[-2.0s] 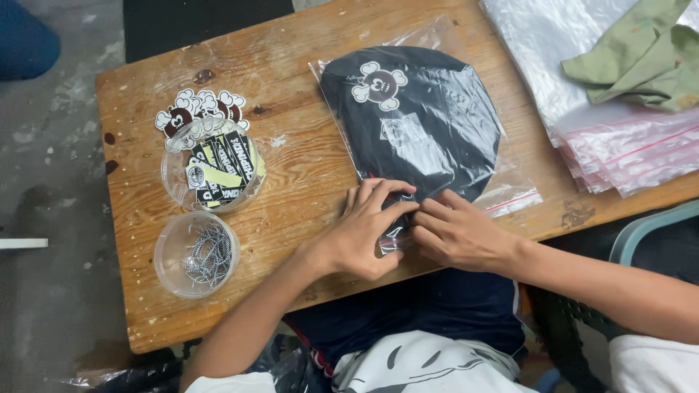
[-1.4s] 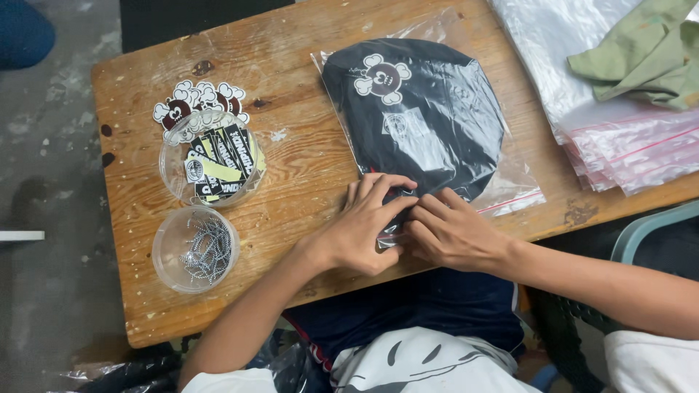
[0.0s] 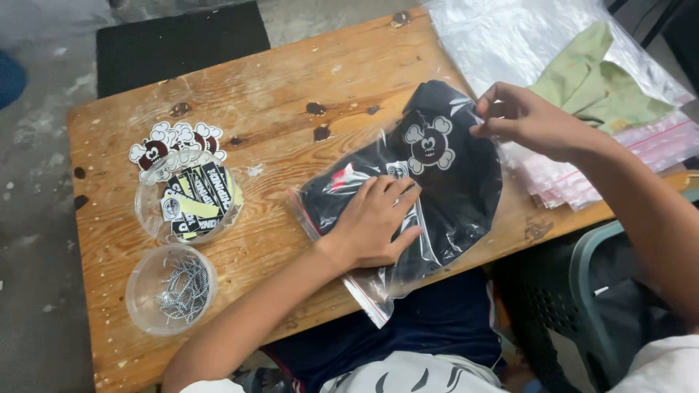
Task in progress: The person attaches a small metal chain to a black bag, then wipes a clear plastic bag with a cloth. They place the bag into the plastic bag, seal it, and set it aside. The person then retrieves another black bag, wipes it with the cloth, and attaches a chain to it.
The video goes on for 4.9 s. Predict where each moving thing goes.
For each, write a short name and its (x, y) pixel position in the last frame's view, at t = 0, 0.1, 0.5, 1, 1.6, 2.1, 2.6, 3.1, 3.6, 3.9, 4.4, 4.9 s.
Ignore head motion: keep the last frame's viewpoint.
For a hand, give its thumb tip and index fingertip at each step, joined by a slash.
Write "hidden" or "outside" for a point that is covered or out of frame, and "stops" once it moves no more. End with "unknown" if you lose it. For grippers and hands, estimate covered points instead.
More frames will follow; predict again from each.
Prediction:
black pouch in clear zip bag with skull sticker: (404, 196) (411, 195) (412, 210) (382, 215) (380, 216) (385, 219) (390, 217) (381, 216) (395, 222) stops
left hand: (421, 230)/(418, 190) (435, 227)/(429, 192) (381, 221)/(375, 198) (387, 209)/(375, 151) (378, 207)/(377, 157) (398, 193)/(410, 146) (379, 172)/(403, 152) (388, 189)/(391, 158) (393, 251)/(399, 230) stops
right hand: (475, 130)/(481, 117) (501, 133)/(489, 116) (438, 204)/(413, 166) (356, 269)/(377, 173) (354, 264)/(374, 177) (355, 259)/(374, 184) (366, 264)/(369, 235) (378, 244)/(393, 248) (304, 163)/(319, 160) (314, 167)/(319, 164) (313, 171)/(320, 176) (317, 178)/(327, 179)

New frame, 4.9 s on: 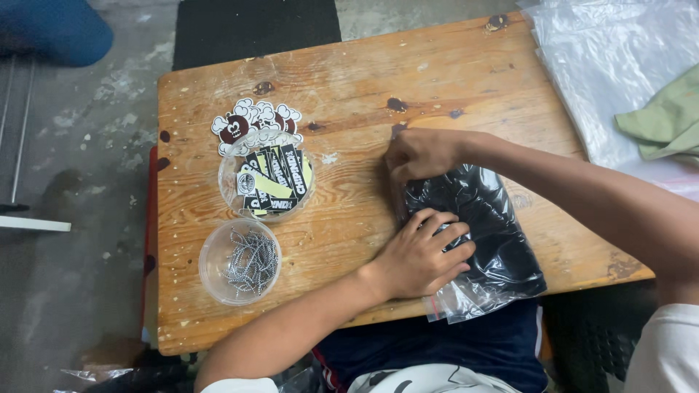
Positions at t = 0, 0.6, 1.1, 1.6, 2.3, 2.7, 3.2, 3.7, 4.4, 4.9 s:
black pouch in clear zip bag with skull sticker: (467, 234) (470, 236) (469, 233) (484, 236) (470, 291) (602, 264) hidden hidden hidden hidden
left hand: (467, 264)/(478, 244) (469, 266)/(479, 244) (471, 268)/(479, 246) (436, 207)/(405, 190) (391, 298)/(367, 277) (510, 240)/(485, 202) outside outside outside outside
right hand: (393, 177)/(399, 179) (392, 184)/(391, 186) (391, 167)/(397, 171) (530, 231)/(536, 204) (626, 268)/(624, 256) outside outside outside outside outside

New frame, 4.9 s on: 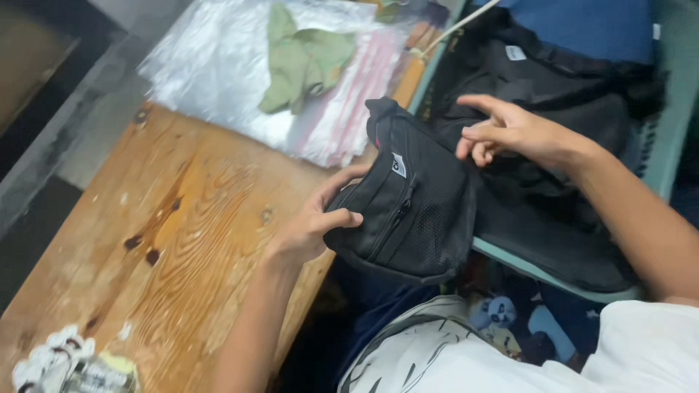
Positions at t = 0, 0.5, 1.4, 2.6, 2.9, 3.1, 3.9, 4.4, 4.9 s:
black zippered pouch with white label: (406, 199) (251, 325) (199, 258) (204, 261) (198, 263) (202, 261) stops
light green cloth: (304, 61) (304, 61) (304, 61) (171, 205) (251, 223) (301, 258) (261, 228) (256, 279) (297, 245)
left hand: (360, 222)/(373, 170) (126, 346)/(171, 274) (166, 287)/(148, 274) (211, 291)/(185, 262) (210, 291)/(186, 262) (210, 291)/(188, 262) (213, 291)/(190, 262) (199, 289)/(193, 263) (202, 289)/(192, 261)
right hand: (462, 132)/(456, 102) (248, 216)/(219, 197) (281, 228)/(313, 215) (189, 216)/(158, 204) (273, 246)/(235, 235) (294, 278)/(283, 276) (271, 244)/(241, 233) (272, 308)/(250, 303) (304, 250)/(306, 245)

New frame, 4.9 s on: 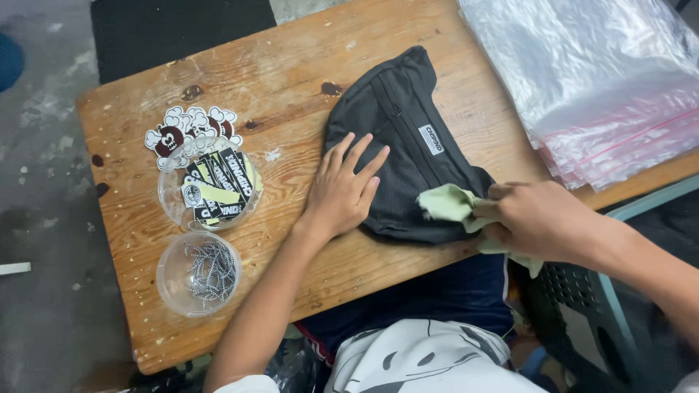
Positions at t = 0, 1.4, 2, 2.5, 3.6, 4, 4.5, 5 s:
black zippered pouch with white label: (398, 158) (397, 151) (405, 160) (403, 158) (397, 155) (396, 150) (391, 140) (400, 130)
light green cloth: (464, 211) (404, 174) (412, 71) (440, 136) (430, 153) (411, 157) (410, 130) (355, 152)
left hand: (377, 179)/(387, 149) (347, 159)/(339, 130) (383, 185)/(383, 147) (383, 187)/(385, 151) (380, 183)/(384, 149) (375, 182)/(381, 147) (343, 165)/(345, 136) (335, 171)/(313, 126)
right hand: (493, 227)/(493, 223) (424, 187)/(403, 171) (424, 107)/(407, 78) (442, 150)/(423, 128) (433, 187)/(410, 147) (405, 201)/(400, 160) (414, 160)/(417, 147) (368, 209)/(346, 184)

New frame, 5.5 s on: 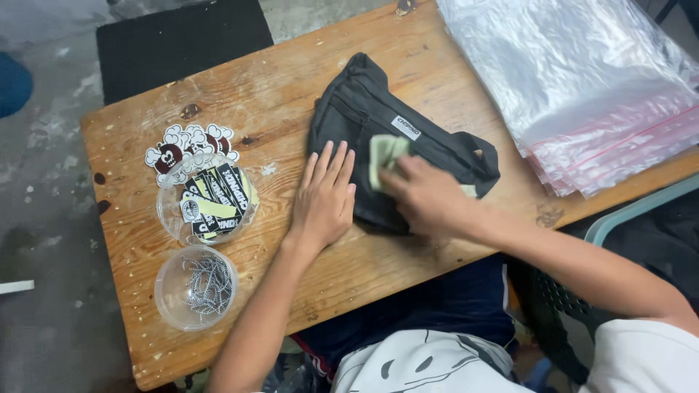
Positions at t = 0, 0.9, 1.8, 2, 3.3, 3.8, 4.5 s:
black zippered pouch with white label: (393, 151) (384, 157) (383, 144) (381, 144) (371, 160) (401, 152) (402, 152)
light green cloth: (391, 162) (472, 135) (474, 132) (437, 142) (389, 137) (361, 130) (365, 145)
left hand: (352, 187)/(354, 151) (382, 196)/(371, 207) (397, 186)/(391, 206) (393, 177)/(394, 197) (377, 194)/(370, 160) (344, 192)/(342, 153) (346, 188)/(334, 159)
right hand: (401, 208)/(380, 175) (479, 161)/(467, 123) (469, 147)/(460, 122) (429, 205)/(424, 162) (414, 171)/(401, 160) (373, 165)/(366, 157) (372, 187)/(367, 179)

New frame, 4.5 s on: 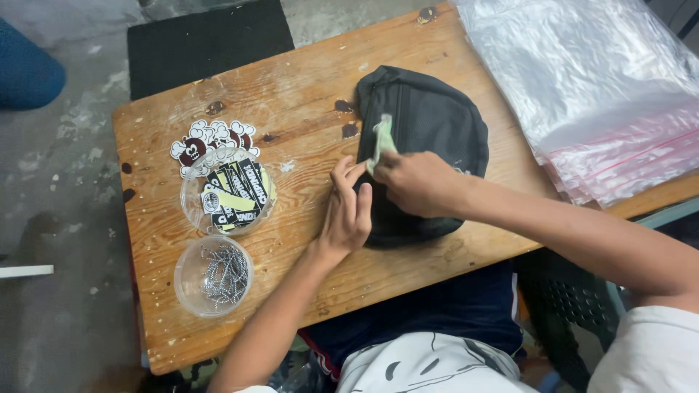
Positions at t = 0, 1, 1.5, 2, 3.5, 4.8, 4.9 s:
black zippered pouch with white label: (421, 155) (425, 184) (417, 173) (410, 184) (413, 182) stops
light green cloth: (383, 147) (503, 150) (466, 117) (350, 94) (389, 128) (452, 136) (457, 117)
left hand: (364, 188)/(353, 160) (335, 205)/(389, 201) (359, 158)/(353, 164) (356, 168)/(351, 146) (401, 202)/(403, 157) stops
right hand: (388, 189)/(384, 180) (523, 168)/(512, 142) (452, 107)/(456, 106) (368, 120)/(362, 95) (380, 121)/(373, 112) (462, 149)/(459, 130) (468, 113)/(461, 91)

